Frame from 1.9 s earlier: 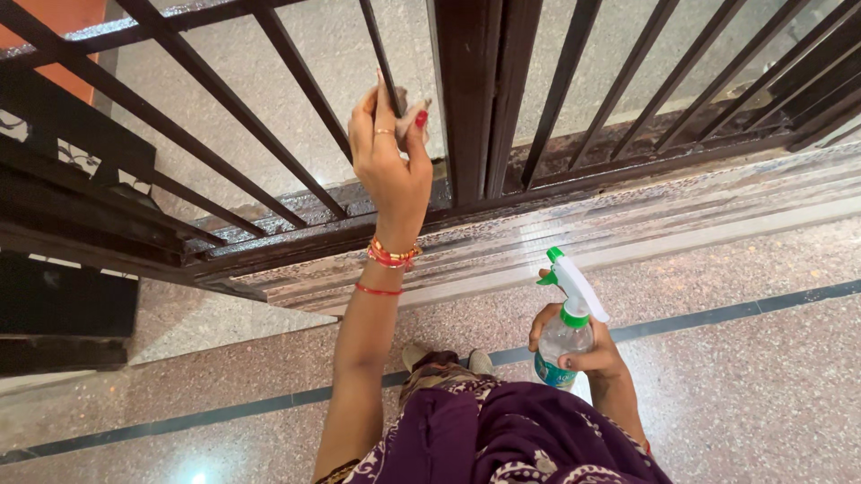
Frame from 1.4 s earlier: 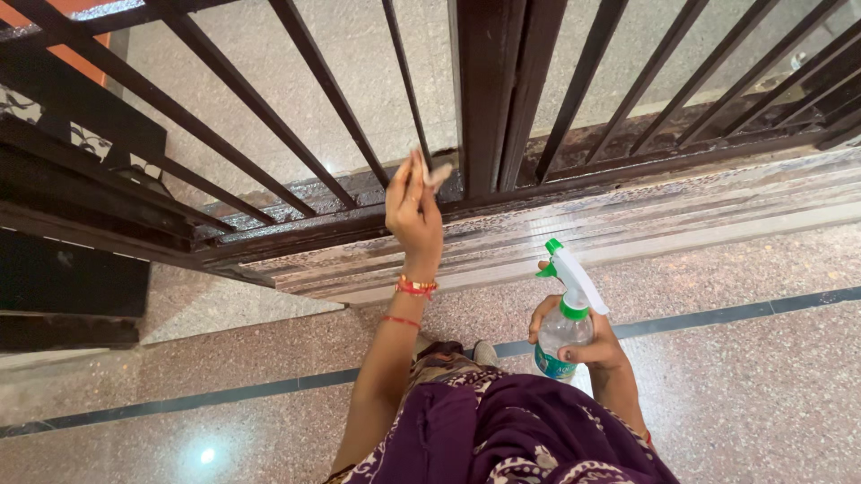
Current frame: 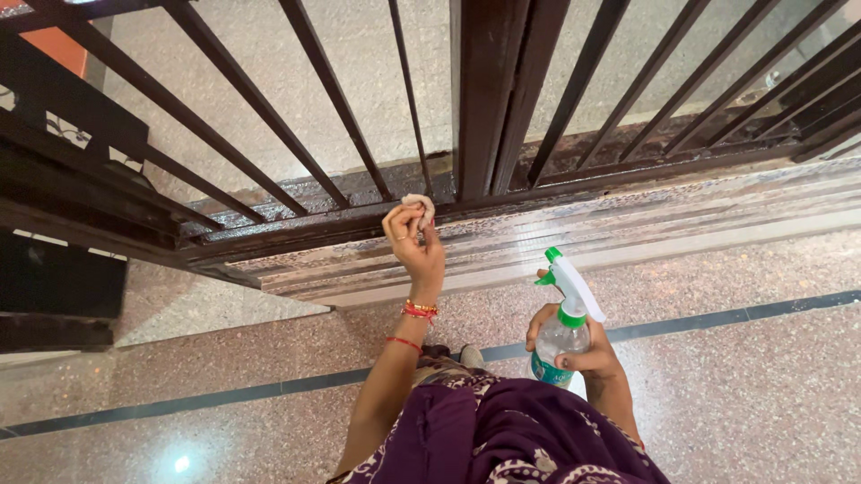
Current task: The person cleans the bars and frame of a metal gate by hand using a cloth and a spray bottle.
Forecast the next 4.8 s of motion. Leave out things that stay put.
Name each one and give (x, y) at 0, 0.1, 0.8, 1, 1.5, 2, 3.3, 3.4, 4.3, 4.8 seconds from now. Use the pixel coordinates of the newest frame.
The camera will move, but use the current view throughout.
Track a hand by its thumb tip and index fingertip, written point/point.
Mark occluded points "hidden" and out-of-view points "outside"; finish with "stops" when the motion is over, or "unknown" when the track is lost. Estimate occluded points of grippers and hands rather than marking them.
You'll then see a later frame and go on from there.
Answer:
small beige cloth: (421, 207) (426, 199) (444, 197) (444, 204) (456, 195) (453, 223) (468, 162) (485, 120) (489, 184) (546, 68)
clear spray bottle with green and white nozzle: (562, 332) (562, 331) (565, 334) (566, 334) (566, 336) (565, 334) (515, 327) (511, 326) (504, 329) (530, 321)
left hand: (428, 222)/(420, 212) (436, 218)/(430, 212) (447, 214)/(446, 201) (443, 223)/(444, 200) (455, 206)/(455, 179) (447, 240)/(458, 221) (447, 194)/(471, 196) (471, 162)/(491, 168) (462, 194)/(478, 186) (513, 96)/(527, 80)
right hand: (558, 361)/(541, 278) (556, 362)/(541, 274) (561, 364)/(544, 282) (561, 364)/(543, 278) (559, 368)/(542, 276) (560, 366)/(541, 278) (505, 357)/(503, 266) (500, 356)/(499, 266) (487, 357)/(497, 272) (515, 350)/(517, 266)

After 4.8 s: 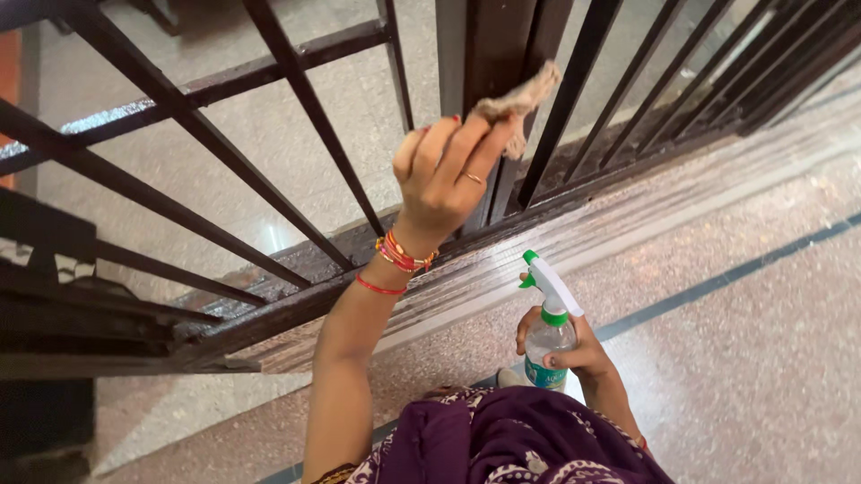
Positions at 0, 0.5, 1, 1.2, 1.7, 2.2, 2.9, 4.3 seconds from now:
small beige cloth: (519, 105) (474, 51) (471, 53) (493, 59) (464, 30) (502, 48) (464, 217) (512, 43)
clear spray bottle with green and white nozzle: (552, 332) (592, 315) (590, 307) (584, 307) (589, 310) (588, 314) (595, 312) (601, 308)
left hand: (494, 134)/(505, 119) (449, 101)/(467, 67) (438, 105)/(453, 63) (437, 95)/(463, 43) (416, 79)/(417, 25) (463, 71)/(478, 20) (452, 236)/(466, 219) (498, 73)/(535, 30)
right hand: (546, 364)/(525, 282) (598, 346)/(555, 266) (598, 338)/(548, 263) (593, 339)/(540, 263) (595, 339)/(547, 262) (593, 343)/(548, 266) (596, 342)/(558, 266) (602, 338)/(564, 258)

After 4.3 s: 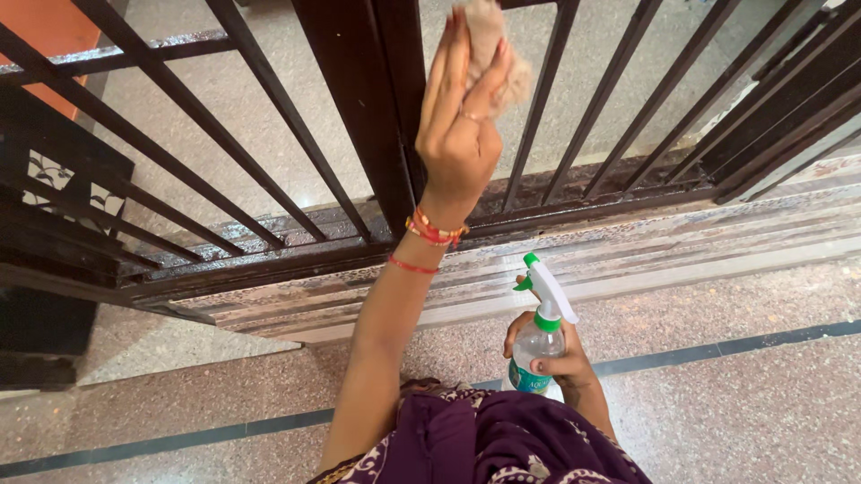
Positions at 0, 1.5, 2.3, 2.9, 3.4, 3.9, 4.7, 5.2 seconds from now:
small beige cloth: (490, 54) (541, 44) (480, 219) (484, 180) (477, 200) (464, 202) (452, 250) (476, 249)
clear spray bottle with green and white nozzle: (541, 336) (551, 339) (547, 338) (545, 340) (543, 340) (496, 335) (487, 334) (535, 320)
left hand: (474, 81)/(510, 46) (522, 70)/(558, 40) (474, 244)/(494, 221) (475, 198)/(498, 184) (470, 217)/(476, 201) (462, 218)/(469, 201) (440, 254)/(445, 245) (451, 265)/(478, 252)
right hand: (532, 364)/(521, 280) (543, 367)/(532, 282) (541, 366)/(526, 288) (541, 372)/(524, 290) (537, 369)/(523, 289) (484, 362)/(482, 282) (468, 358)/(484, 284) (524, 346)/(521, 271)

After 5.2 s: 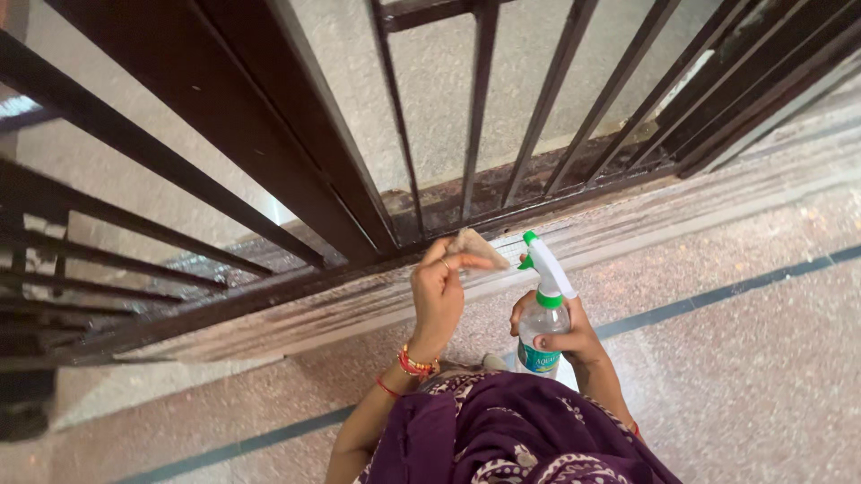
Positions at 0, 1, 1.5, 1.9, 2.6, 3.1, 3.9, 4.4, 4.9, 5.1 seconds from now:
small beige cloth: (478, 249) (498, 198) (482, 198) (504, 212) (506, 38) (528, 11) (486, 178) (481, 190) (477, 215) (493, 240)
clear spray bottle with green and white nozzle: (545, 315) (574, 311) (581, 316) (582, 314) (591, 319) (587, 319) (577, 317) stops
left hand: (453, 268)/(481, 253) (510, 227)/(514, 211) (495, 230)/(489, 208) (496, 232)/(503, 221) (499, 78)/(517, 57) (534, 32)/(539, 26) (485, 188)/(486, 186) (481, 186)/(466, 168) (467, 235)/(474, 218) (493, 247)/(479, 245)
right hand: (537, 343)/(524, 265) (576, 342)/(549, 308) (578, 347)/(546, 277) (584, 345)/(552, 285) (590, 350)/(557, 279) (587, 350)/(554, 272) (576, 347)/(543, 280) (576, 347)/(545, 285) (575, 346)/(548, 293) (578, 347)/(549, 275)

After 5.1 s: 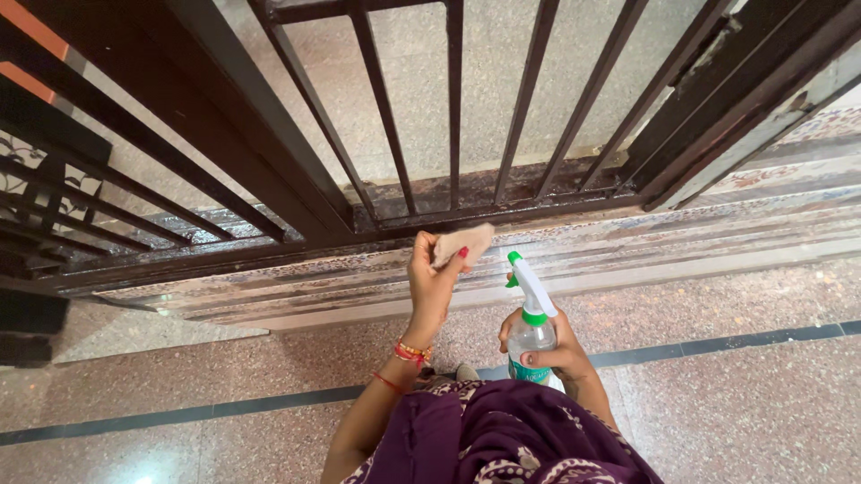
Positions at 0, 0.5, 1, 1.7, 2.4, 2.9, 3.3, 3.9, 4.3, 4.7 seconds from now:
small beige cloth: (463, 245) (474, 195) (484, 193) (477, 237) (512, 80) (520, 137) (498, 197) (497, 221) (517, 184) (527, 190)
left hand: (462, 251)/(448, 248) (474, 212)/(481, 196) (486, 204)/(481, 176) (471, 245)/(486, 226) (493, 114)/(494, 73) (502, 160)/(527, 123) (487, 213)/(508, 179) (489, 235)/(493, 207) (505, 208)/(518, 174) (513, 218)/(516, 178)

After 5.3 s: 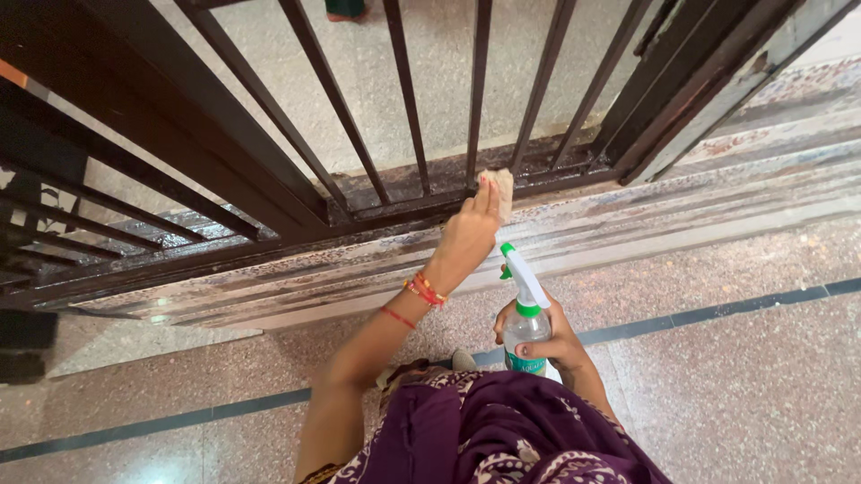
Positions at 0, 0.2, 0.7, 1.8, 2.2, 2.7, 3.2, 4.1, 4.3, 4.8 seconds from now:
small beige cloth: (499, 191) (481, 218) (463, 251) (429, 144) (453, 164) (390, 230) (391, 229) (449, 213) (494, 203) (582, 185)
clear spray bottle with green and white nozzle: (527, 324) (528, 320) (547, 315) (538, 299) (538, 300) (532, 299) (509, 310) (492, 313) (508, 320) (539, 332)
left hand: (484, 219)/(490, 181) (468, 232)/(482, 208) (456, 254)/(454, 240) (417, 192)/(426, 164) (447, 205)/(458, 174) (387, 240)/(371, 222) (393, 233)/(393, 221) (438, 221)/(447, 203) (484, 216)/(492, 195) (567, 197)/(583, 172)
right hand: (519, 352)/(506, 275) (520, 347)/(506, 288) (537, 340)/(537, 255) (534, 330)/(512, 237) (533, 329)/(510, 242) (523, 329)/(508, 246) (497, 337)/(490, 254) (479, 342)/(481, 259) (491, 347)/(497, 264) (524, 356)/(532, 277)

